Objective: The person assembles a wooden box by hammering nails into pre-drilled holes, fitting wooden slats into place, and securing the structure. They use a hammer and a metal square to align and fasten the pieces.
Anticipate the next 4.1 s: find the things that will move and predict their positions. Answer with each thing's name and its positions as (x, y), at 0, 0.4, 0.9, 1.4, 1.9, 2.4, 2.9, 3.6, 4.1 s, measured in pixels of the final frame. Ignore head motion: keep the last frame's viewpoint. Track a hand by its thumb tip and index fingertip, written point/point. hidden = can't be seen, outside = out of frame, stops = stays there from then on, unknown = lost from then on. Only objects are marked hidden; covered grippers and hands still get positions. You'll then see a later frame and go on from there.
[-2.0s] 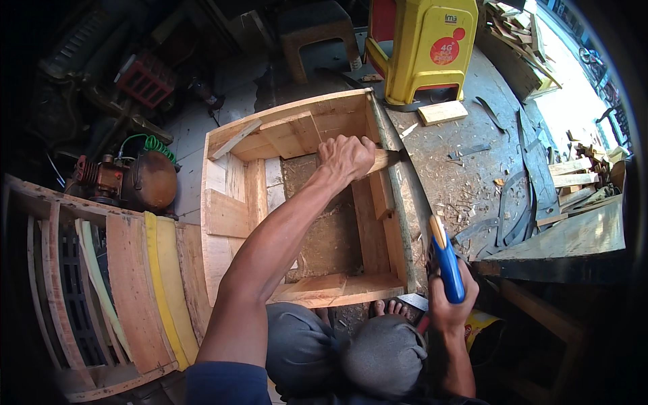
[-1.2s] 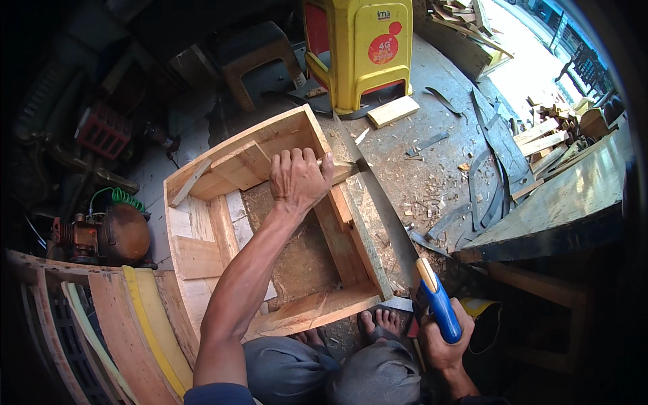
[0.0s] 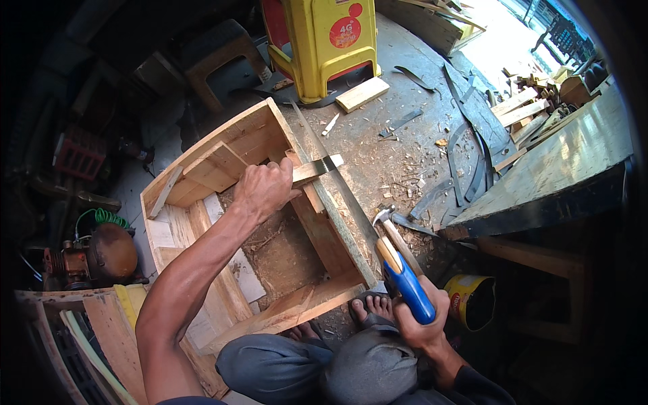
hand saw with blue handle: (358, 215) (357, 208) (366, 223) (360, 213) (364, 221) (360, 203) (380, 204) (374, 196) (374, 202)
angled wooden brace piece: (306, 173) (306, 170) (307, 172) (301, 173) (302, 173) (291, 191) (310, 213) (263, 120) (263, 120)
left hand: (298, 195)/(276, 176) (298, 193)/(278, 175) (296, 195)/(279, 176) (292, 198)/(275, 178) (288, 192)/(272, 175) (304, 170)/(267, 190) (297, 176)/(289, 196) (253, 152)/(261, 122) unknown
right hand: (401, 302)/(403, 300) (392, 294)/(404, 296) (414, 315)/(414, 311) (394, 303)/(405, 303) (404, 312)/(409, 310) (415, 300)/(422, 300) (441, 302)/(463, 299) (444, 291)/(461, 281) (440, 296)/(458, 283)

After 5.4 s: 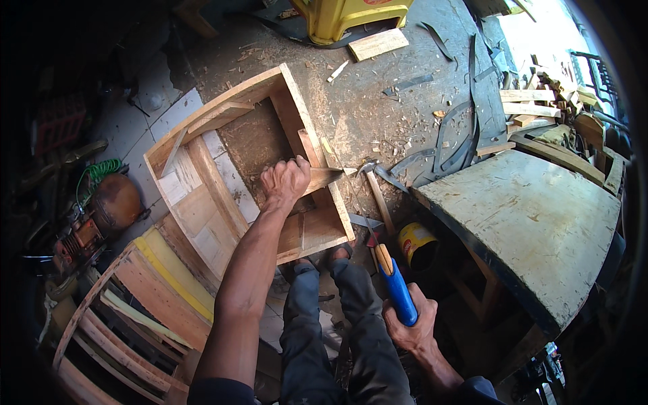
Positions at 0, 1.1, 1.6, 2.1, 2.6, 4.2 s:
hand saw with blue handle: (369, 229) (387, 283) (350, 184) (332, 159) (338, 163) (375, 251)
angled wooden brace piece: (317, 179) (319, 181) (327, 205) (309, 178) (310, 173) (328, 186)
left hand: (298, 157)/(292, 173) (299, 158)/(293, 175) (311, 183)/(304, 197) (290, 154)/(282, 169) (289, 145)/(280, 163) (300, 168)/(296, 185)
right hand: (386, 304)/(400, 304) (401, 361)/(408, 363) (354, 242)/(362, 243) (343, 224)/(351, 222) (348, 233)/(358, 232) (378, 316)/(388, 321)

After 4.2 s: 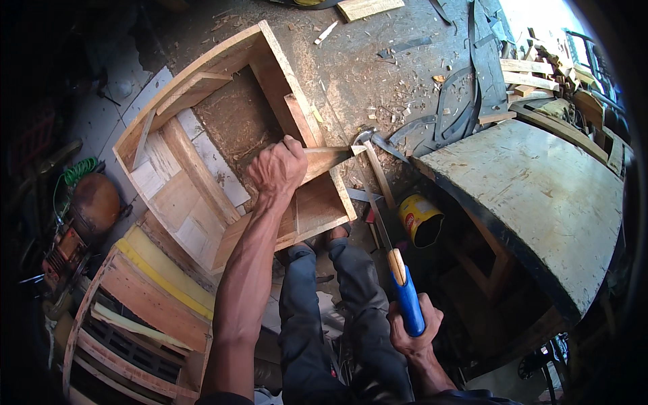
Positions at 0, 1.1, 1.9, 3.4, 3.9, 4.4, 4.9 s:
hand saw with blue handle: (385, 235) (334, 139) (320, 113) (360, 89) stops
angled wooden brace piece: (318, 161) (286, 144) (292, 152) (296, 207) (311, 201) (308, 193) (248, 91)
left hand: (285, 143)/(282, 164) (269, 130)/(263, 137) (264, 120)/(258, 138) (284, 204)/(283, 182) (301, 214)/(302, 187) (301, 208)/(297, 177) (241, 97)/(242, 82)
right hand: (391, 306)/(404, 310) (362, 209)/(367, 204) (345, 177)/(355, 176) (318, 216)/(302, 205) (354, 193)/(355, 177) (348, 199)/(346, 182) (338, 218)/(341, 193)

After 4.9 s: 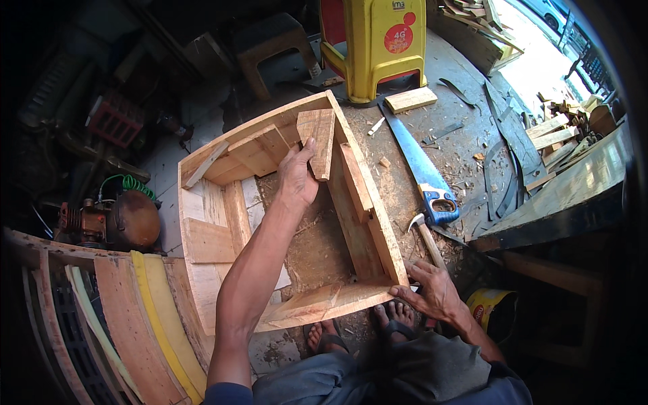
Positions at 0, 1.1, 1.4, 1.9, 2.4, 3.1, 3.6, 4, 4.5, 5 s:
angled wooden brace piece: (317, 140) (254, 240) (255, 299) (237, 265) (248, 293) (242, 303) (256, 305) (256, 306) (261, 306) (268, 305)
left hand: (311, 138)/(314, 135) (244, 239)/(247, 221) (242, 301)/(244, 281) (236, 295)/(242, 284) (209, 315)/(212, 311) (214, 295)/(213, 288) (245, 296)/(241, 286) (264, 326)/(241, 287) (263, 336)/(251, 287) (263, 331)/(253, 290)
right hand: (395, 291)/(400, 261) (410, 272)/(411, 252) (418, 232)/(424, 222) (263, 290)/(257, 254) (278, 293)/(247, 286) (250, 306)/(258, 283) (265, 326)/(256, 285) (296, 307)/(280, 290) (299, 313)/(288, 299) (327, 214)/(333, 169)

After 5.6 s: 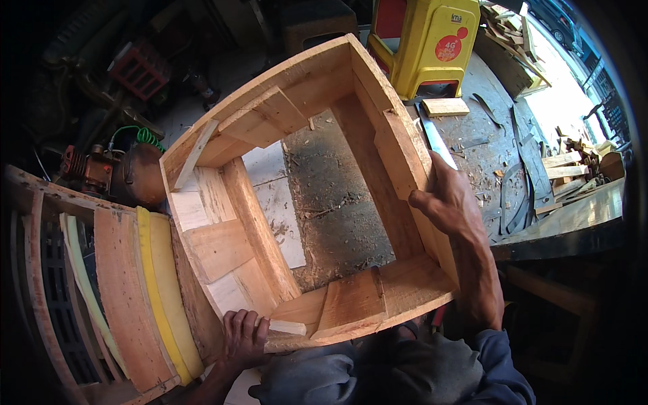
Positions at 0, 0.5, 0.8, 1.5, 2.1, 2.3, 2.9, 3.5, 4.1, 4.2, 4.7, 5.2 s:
angled wooden brace piece: (282, 327) (285, 238) (299, 219) (298, 222) (286, 224) (284, 225) (285, 224) (286, 226) (290, 226) (291, 227) (295, 229) (300, 227)
open wooden box frame: (312, 197) (277, 116) (285, 124) (281, 147) (272, 152) (274, 154) (278, 154) (283, 144) (296, 133) (299, 133) (289, 155) (292, 142)
left hand: (273, 339)/(266, 318) (275, 249)/(274, 235) (302, 244)/(290, 220) (289, 236)/(285, 219) (284, 235)/(279, 218) (280, 238)/(276, 220) (283, 239)/(278, 220) (282, 239)/(278, 220) (286, 240)/(280, 223) (287, 240)/(281, 224) (289, 242)/(284, 229) (293, 241)/(288, 228)
right hand: (417, 195)/(423, 166) (408, 130)/(423, 85) (403, 133)/(413, 109) (398, 148)/(408, 127) (394, 142)/(402, 123) (394, 146)/(403, 119) (394, 145)/(399, 125) (468, 262)/(468, 257) (474, 209)/(473, 205) (480, 198)/(479, 192) (487, 190)/(489, 187) (314, 212)/(313, 211)

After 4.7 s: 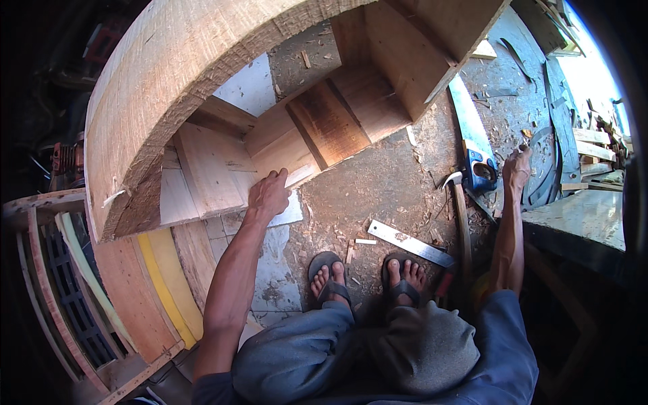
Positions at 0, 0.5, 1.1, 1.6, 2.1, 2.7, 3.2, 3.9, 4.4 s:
open wooden box frame: (268, 101) (268, 86) stops
claw hammer with wooden handle: (462, 218) (462, 218) (462, 218) (462, 218) (464, 216) (369, 193) (321, 184) (332, 171) (365, 192)
left hand: (288, 192)/(282, 177) (292, 191)/(286, 177) (296, 193)/(290, 177) (301, 170)/(299, 162) (307, 165)/(302, 163) (305, 167)/(300, 165) (302, 171)/(298, 171) (291, 194)/(285, 178) (294, 191)/(289, 178)
right hand: (515, 150)/(517, 147) (312, 160)/(312, 158) (304, 172)/(304, 167) (300, 165)/(300, 151) (438, 206)/(452, 189) (373, 223)/(381, 196) (330, 204)/(334, 186) (340, 200)/(345, 180) (337, 205)/(346, 193)

